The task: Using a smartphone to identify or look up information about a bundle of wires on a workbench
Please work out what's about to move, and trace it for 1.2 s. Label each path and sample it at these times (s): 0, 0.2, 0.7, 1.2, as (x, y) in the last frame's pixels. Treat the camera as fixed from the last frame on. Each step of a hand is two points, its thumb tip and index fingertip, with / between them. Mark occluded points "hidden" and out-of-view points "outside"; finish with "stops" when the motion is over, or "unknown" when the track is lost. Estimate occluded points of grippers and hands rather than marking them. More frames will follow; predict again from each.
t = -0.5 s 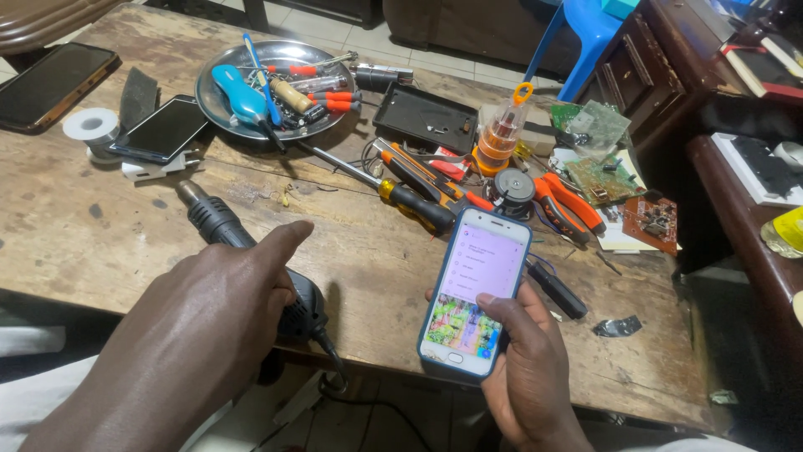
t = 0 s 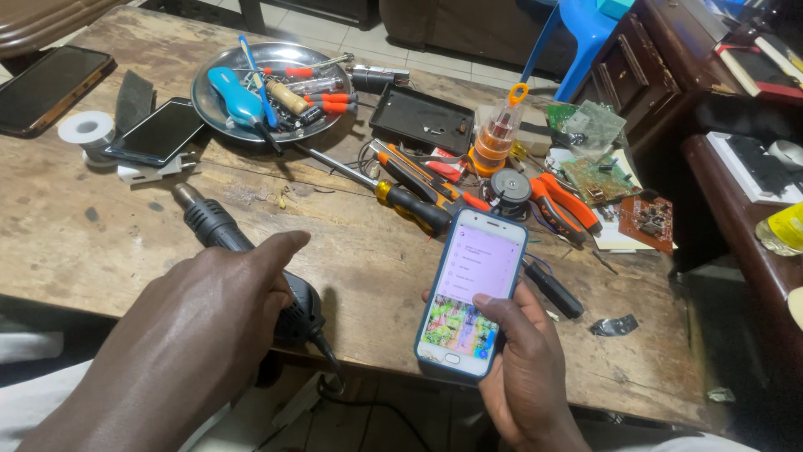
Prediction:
left hand: (263, 294)/(296, 244) (262, 295)/(296, 248) (264, 297)/(291, 274) (268, 299)/(282, 292)

